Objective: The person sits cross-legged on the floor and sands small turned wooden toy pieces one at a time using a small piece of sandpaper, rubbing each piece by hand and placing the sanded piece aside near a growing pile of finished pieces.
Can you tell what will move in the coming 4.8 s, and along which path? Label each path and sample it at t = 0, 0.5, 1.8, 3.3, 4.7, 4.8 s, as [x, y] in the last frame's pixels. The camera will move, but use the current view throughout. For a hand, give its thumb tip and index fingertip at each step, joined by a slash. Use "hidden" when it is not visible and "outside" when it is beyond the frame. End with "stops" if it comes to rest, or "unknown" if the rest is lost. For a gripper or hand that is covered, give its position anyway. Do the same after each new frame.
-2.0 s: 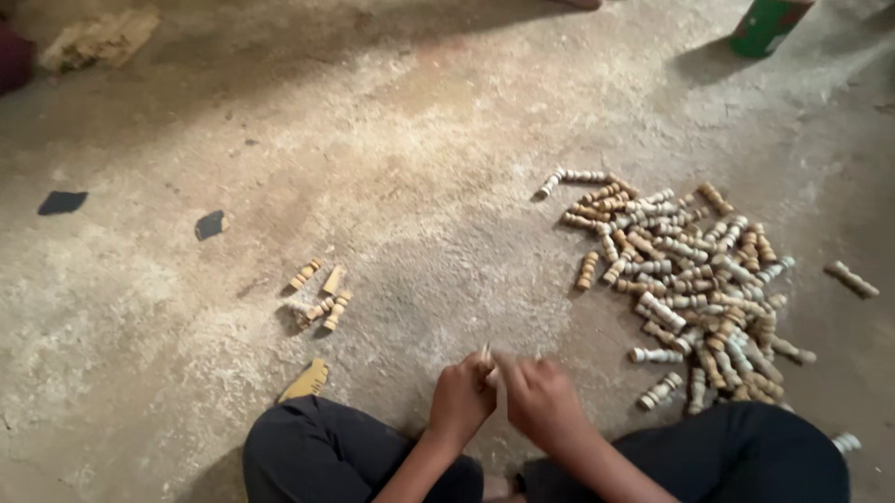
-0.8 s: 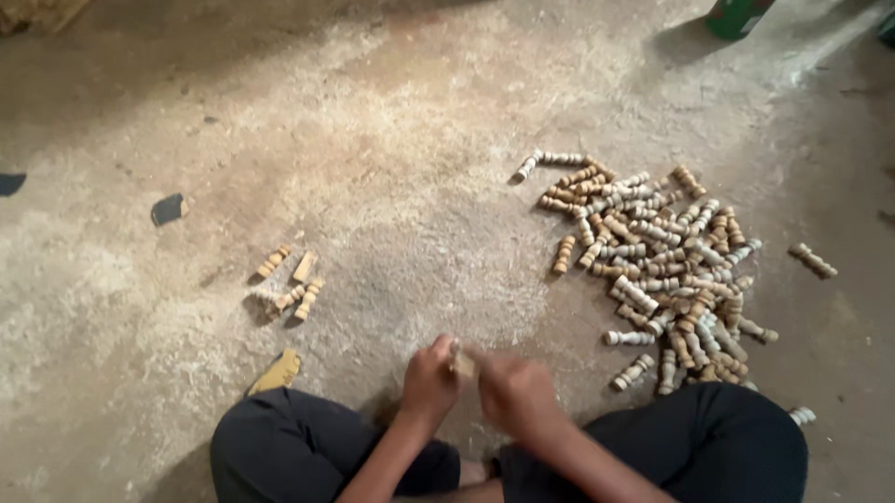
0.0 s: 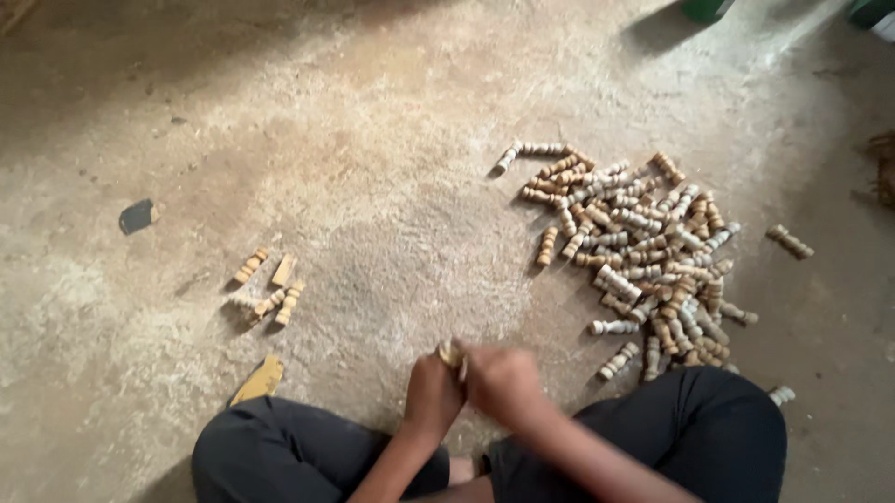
small dark sandpaper piece: [454, 354] [447, 359] [452, 341] [466, 326] [471, 323] [460, 344]
turned wooden spindle: [447, 356] [439, 359] [443, 341] [446, 349] [433, 342] [455, 347]
left hand: [457, 364]/[449, 361] [461, 356]/[447, 357] [456, 337]/[442, 336] [446, 356]/[442, 351] [432, 343]/[432, 343] [440, 341]/[438, 355]

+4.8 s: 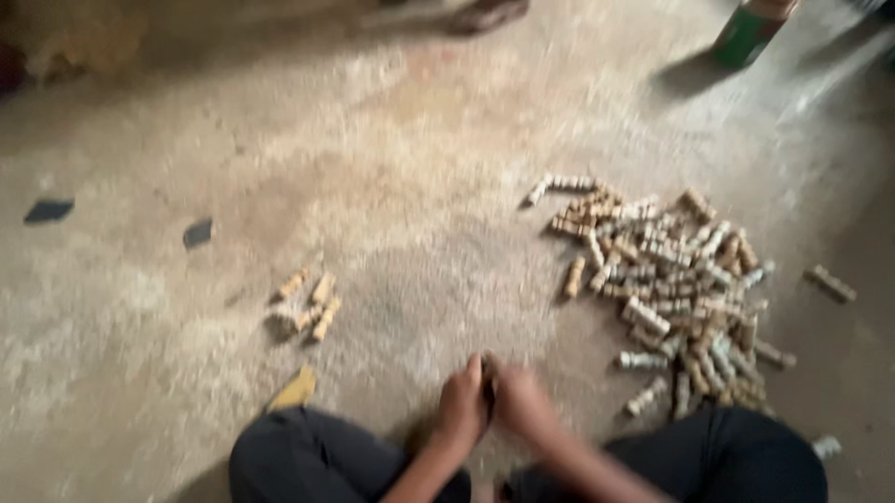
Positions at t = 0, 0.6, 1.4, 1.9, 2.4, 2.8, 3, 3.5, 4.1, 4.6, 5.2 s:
small dark sandpaper piece: [491, 367] [480, 374] [492, 373] [469, 402] [504, 362] [499, 369] [498, 361] [529, 337] [506, 364] [501, 368] [479, 414]
turned wooden spindle: [485, 372] [466, 366] [483, 372] [453, 365] [475, 360] [494, 383] [485, 373] [494, 376] [468, 360] [496, 381] [473, 378]
left hand: [470, 364]/[467, 379] [472, 377]/[463, 369] [472, 375]/[463, 368] [463, 366]/[451, 365] [464, 352]/[461, 356] [495, 392]/[489, 393] [487, 387]/[485, 378] [491, 391]/[482, 376] [475, 381]/[468, 371] [475, 396]/[475, 383] [472, 398]/[464, 378]
right hand: [508, 381]/[494, 356] [506, 396]/[487, 359] [507, 396]/[501, 382] [494, 415]/[468, 389] [505, 374]/[493, 359] [507, 387]/[492, 361] [517, 373]/[490, 348] [523, 371]/[507, 341] [518, 384]/[500, 357] [514, 379]/[506, 364] [503, 419]/[480, 407]

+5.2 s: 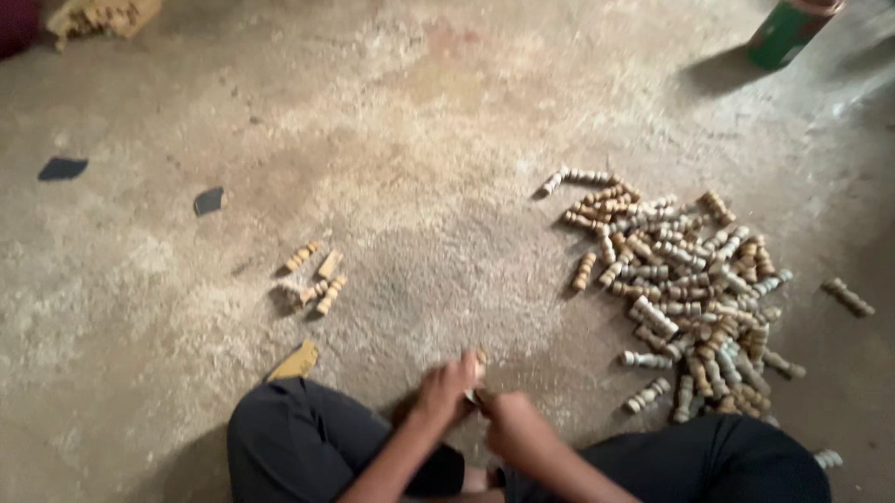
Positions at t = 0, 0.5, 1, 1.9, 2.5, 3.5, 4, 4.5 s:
small dark sandpaper piece: [480, 400] [509, 359] [509, 379] hidden hidden [489, 382] [476, 360] [476, 374]
turned wooden spindle: [477, 363] [488, 358] [357, 280] [367, 295] stops
turned wooden spindle: [583, 271] [583, 271] [583, 271] [583, 271] [583, 271] [436, 340] [469, 365] [466, 366]
left hand: [474, 383]/[467, 363] [486, 377]/[478, 366] [360, 292]/[344, 279] [577, 291]/[589, 261] [389, 359]/[391, 344] [427, 333]/[425, 317] [463, 341]/[476, 341] [443, 342]/[477, 351]
right hand: [504, 407]/[481, 393] [517, 378]/[503, 370] [509, 388]/[491, 374] [499, 470]/[472, 442] [503, 455]/[483, 439] [511, 392]/[483, 383] [493, 388]/[484, 352] [489, 395]/[486, 377]

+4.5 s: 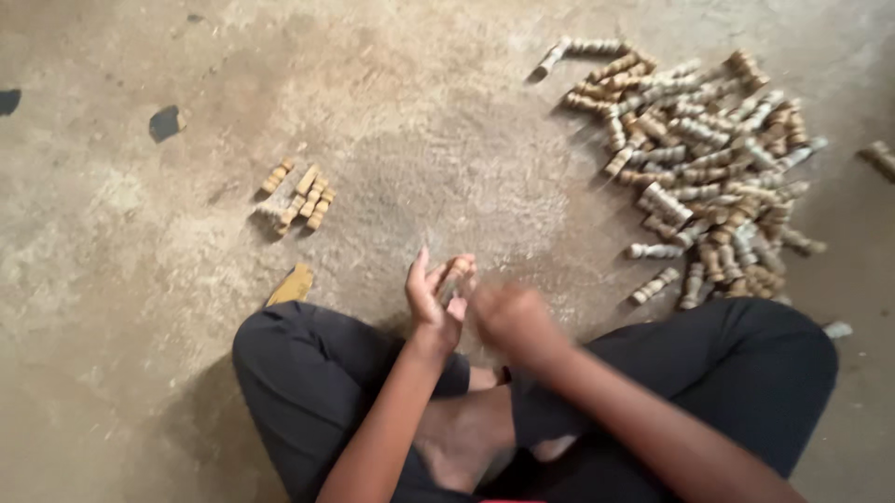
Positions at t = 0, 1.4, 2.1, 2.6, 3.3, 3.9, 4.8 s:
small dark sandpaper piece: [466, 285] [472, 278] [486, 266] [487, 280] [477, 287] [487, 271] [473, 289]
turned wooden spindle: [454, 278] [466, 280] [479, 286] [480, 288] [485, 283] [475, 289] [478, 280]
left hand: [421, 251]/[465, 258] [431, 249]/[467, 262] [440, 246]/[470, 262] [442, 243]/[474, 262] [443, 245]/[477, 263] [438, 244]/[472, 264] [430, 241]/[474, 261]
right hand: [483, 310]/[478, 289] [489, 309]/[469, 267] [497, 299]/[481, 269] [498, 297]/[486, 261] [494, 307]/[483, 277] [498, 309]/[482, 271] [490, 313]/[477, 294]

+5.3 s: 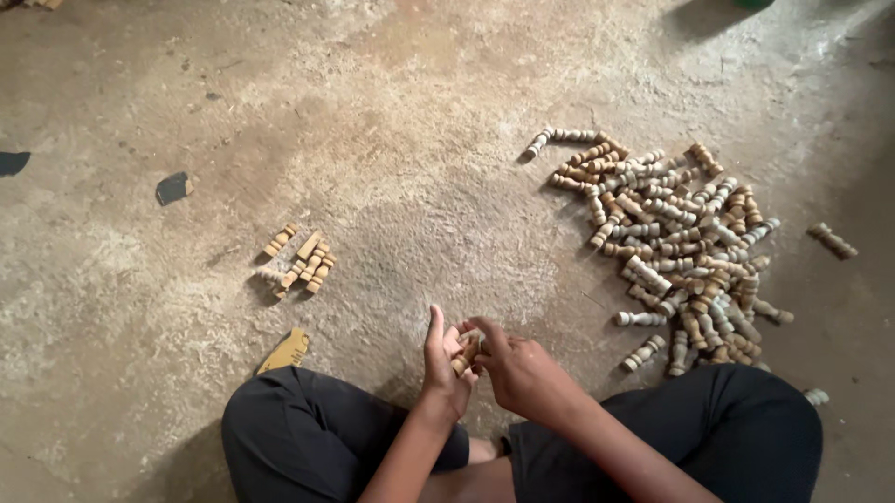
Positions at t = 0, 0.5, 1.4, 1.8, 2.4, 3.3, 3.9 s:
left hand: [429, 307]/[477, 321] [429, 314]/[469, 331] [418, 310]/[459, 320] [428, 303]/[480, 316] [414, 315]/[449, 320] [427, 317]/[467, 335] [432, 320]/[465, 337]
right hand: [481, 370]/[475, 326] [482, 384]/[457, 349] [484, 362]/[479, 312] [488, 372]/[477, 317] [487, 352]/[481, 320] [481, 387]/[467, 343] [491, 372]/[484, 334]

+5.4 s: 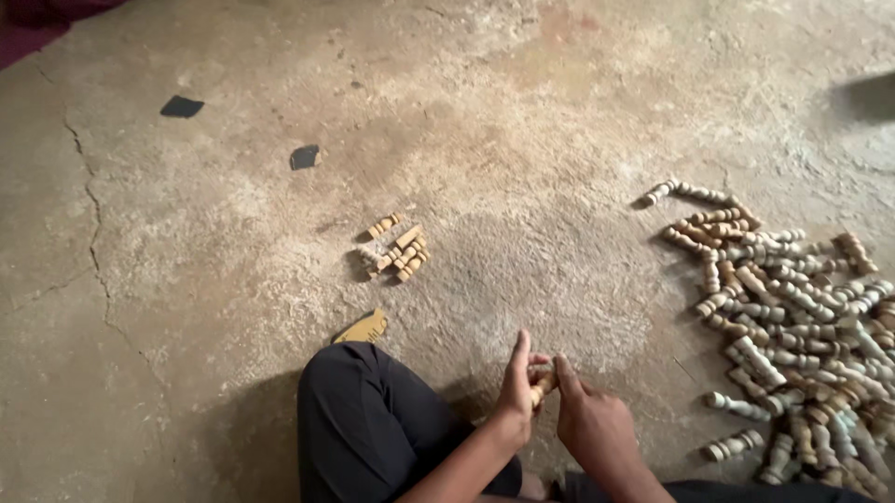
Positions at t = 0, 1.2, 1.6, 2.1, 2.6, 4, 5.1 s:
small dark sandpaper piece: [557, 370] [545, 390] [560, 377] [556, 386] [558, 385] [549, 392] hidden
left hand: [519, 337]/[543, 363] [518, 337]/[546, 366] [519, 334]/[548, 368] [531, 339]/[556, 369] [526, 340]/[557, 369] [527, 342]/[555, 370] [526, 350]/[559, 379]
right hand: [558, 415]/[553, 379] [558, 421]/[535, 378] [563, 419]/[550, 383] [571, 410]/[552, 364] stops

